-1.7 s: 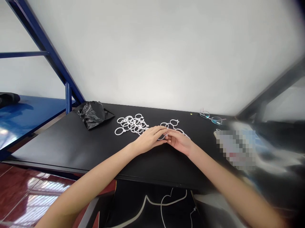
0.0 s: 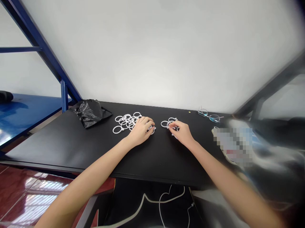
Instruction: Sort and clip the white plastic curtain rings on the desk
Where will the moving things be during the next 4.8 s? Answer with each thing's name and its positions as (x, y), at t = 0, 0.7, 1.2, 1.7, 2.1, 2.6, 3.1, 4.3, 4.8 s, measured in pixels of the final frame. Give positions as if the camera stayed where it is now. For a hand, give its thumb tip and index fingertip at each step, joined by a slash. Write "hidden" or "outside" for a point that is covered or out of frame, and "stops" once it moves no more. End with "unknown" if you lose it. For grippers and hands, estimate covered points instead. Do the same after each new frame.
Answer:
white curtain ring: (172, 127) (155, 135) (152, 132) (150, 129) hidden hidden hidden hidden hidden
white curtain ring: (164, 124) (164, 124) (164, 124) (164, 124) (165, 126) (157, 132) (155, 140) (150, 129) hidden
white curtain ring: (172, 120) (172, 120) (172, 120) (172, 120) (172, 120) (172, 120) (172, 120) (169, 126) (161, 136)
left hand: (154, 127)/(155, 126) (157, 139)/(156, 136) (156, 136)/(153, 137) (156, 128)/(147, 128) (153, 127)/(148, 122) (160, 133)/(159, 133) (154, 137)/(155, 140) (152, 123)/(145, 117) (162, 135)/(160, 137)
right hand: (170, 128)/(169, 128) (157, 140)/(156, 139) (157, 141)/(152, 141) (165, 133)/(164, 130) (167, 130)/(165, 132) (160, 136)/(158, 135) (157, 143)/(156, 146) (169, 129)/(170, 130) (162, 133)/(161, 133)

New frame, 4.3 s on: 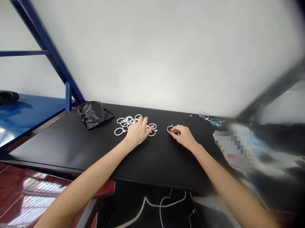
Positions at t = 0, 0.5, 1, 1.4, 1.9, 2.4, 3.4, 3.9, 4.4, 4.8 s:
white curtain ring: (171, 129) (162, 139) (158, 137) (160, 142) (152, 130) hidden hidden hidden hidden hidden
white curtain ring: hidden hidden hidden hidden hidden (180, 129) (159, 132) (158, 136) (158, 140) hidden
left hand: (153, 126)/(147, 119) (163, 138)/(161, 140) (160, 132)/(158, 138) (158, 144)/(160, 143) (155, 128)/(152, 129) (150, 125)/(147, 123) (161, 131)/(161, 141) (162, 145)/(162, 140) (160, 141)/(158, 139) (151, 125)/(148, 121)
right hand: (170, 132)/(171, 133) (163, 136)/(162, 136) (162, 139)/(161, 138) (160, 146)/(159, 147) (176, 128)/(175, 127) (183, 128)/(183, 130) (162, 139)/(159, 136) (161, 145)/(159, 144) (162, 143)/(158, 139) (181, 133)/(177, 131)

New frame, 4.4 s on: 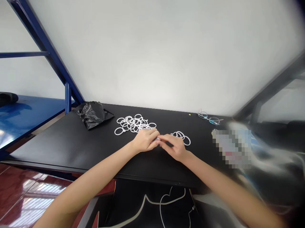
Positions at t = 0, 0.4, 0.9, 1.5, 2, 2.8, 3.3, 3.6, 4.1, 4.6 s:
white curtain ring: hidden (180, 133) (175, 127) (163, 135) (160, 132) hidden hidden hidden hidden hidden
white curtain ring: hidden hidden hidden hidden hidden (171, 130) (163, 134) (162, 132) (159, 133) (159, 131)
left hand: (160, 139)/(157, 138) (151, 124)/(148, 121) (152, 124)/(149, 116) (166, 142)/(167, 131) (163, 140)/(163, 132) (152, 127)/(150, 119) (164, 140)/(168, 129) (162, 137)/(163, 131) (161, 136)/(158, 139) (161, 136)/(161, 136)
right hand: (161, 142)/(158, 138) (180, 132)/(176, 130) (179, 123)/(177, 125) (165, 133)/(164, 135) (167, 134)/(165, 135) (172, 128)/(173, 129) (165, 130)/(166, 132) (166, 132)/(164, 130) (160, 137)/(161, 135) (163, 134)/(161, 133)

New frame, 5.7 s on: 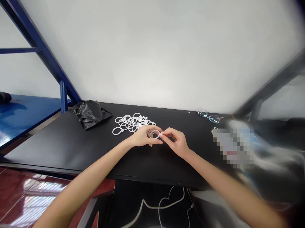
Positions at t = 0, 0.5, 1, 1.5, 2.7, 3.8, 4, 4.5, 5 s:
pile of white curtain rings: (133, 123) (133, 123) (133, 123) (133, 123) (133, 123) (133, 121) (138, 121) (164, 131) (168, 131)
white curtain ring: hidden hidden (176, 137) (177, 138) (159, 132) hidden hidden hidden hidden
left hand: (163, 144)/(162, 134) (165, 140)/(160, 138) (161, 136)/(157, 130) (157, 136)/(156, 125) (163, 138)/(164, 130) (135, 128)/(136, 115) (140, 128)/(141, 117) (165, 137)/(164, 126) (156, 136)/(157, 125)
right hand: (162, 136)/(161, 137) (162, 137)/(162, 136) (168, 129)/(169, 126) (172, 134)/(172, 132) (167, 134)/(166, 134) (134, 131)/(136, 115) (138, 129)/(138, 118) (163, 139)/(161, 127) (171, 134)/(171, 120)

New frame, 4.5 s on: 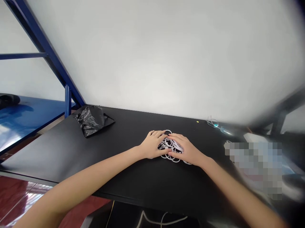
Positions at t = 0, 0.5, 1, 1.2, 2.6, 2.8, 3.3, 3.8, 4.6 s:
stack of white curtain rings: hidden hidden hidden hidden (147, 136) (143, 139) (144, 146) (146, 152) (148, 148)
white curtain ring: hidden hidden hidden hidden hidden hidden (156, 136) (158, 138) (157, 144)
left hand: (170, 151)/(169, 137) (160, 150)/(162, 136) (160, 151)/(158, 147) (156, 146)/(159, 146) (153, 131)/(151, 130) (155, 133)/(147, 133) (150, 135)/(155, 130) (155, 141)/(158, 137) (158, 140)/(158, 139)
right hand: (168, 153)/(166, 138) (177, 149)/(177, 132) (178, 148)/(177, 139) (178, 148)/(177, 140) (160, 143)/(157, 140) (152, 141)/(153, 140) (158, 138)/(158, 138) (159, 142)/(161, 139) (160, 142)/(160, 140)

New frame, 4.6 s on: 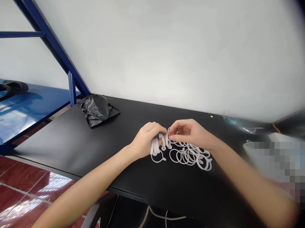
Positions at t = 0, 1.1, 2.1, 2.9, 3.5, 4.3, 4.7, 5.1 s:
stack of white curtain rings: (156, 145) (154, 142) (157, 145) (157, 145) (154, 138) (163, 145) stops
white curtain ring: hidden (173, 132) (169, 132) (167, 137) hidden hidden hidden hidden
left hand: (167, 137)/(167, 136) (169, 137)/(161, 133) (168, 137)/(165, 135) (166, 136)/(168, 129) (166, 129)/(173, 132) (170, 148)/(172, 138) (168, 148)/(173, 138) (163, 145)/(172, 133)
right hand: (170, 139)/(170, 136) (160, 149)/(161, 152) (169, 135)/(168, 136) (168, 131)/(164, 130) (160, 151)/(161, 132) (162, 158)/(161, 157) (161, 144)/(161, 160) (156, 146)/(159, 159)

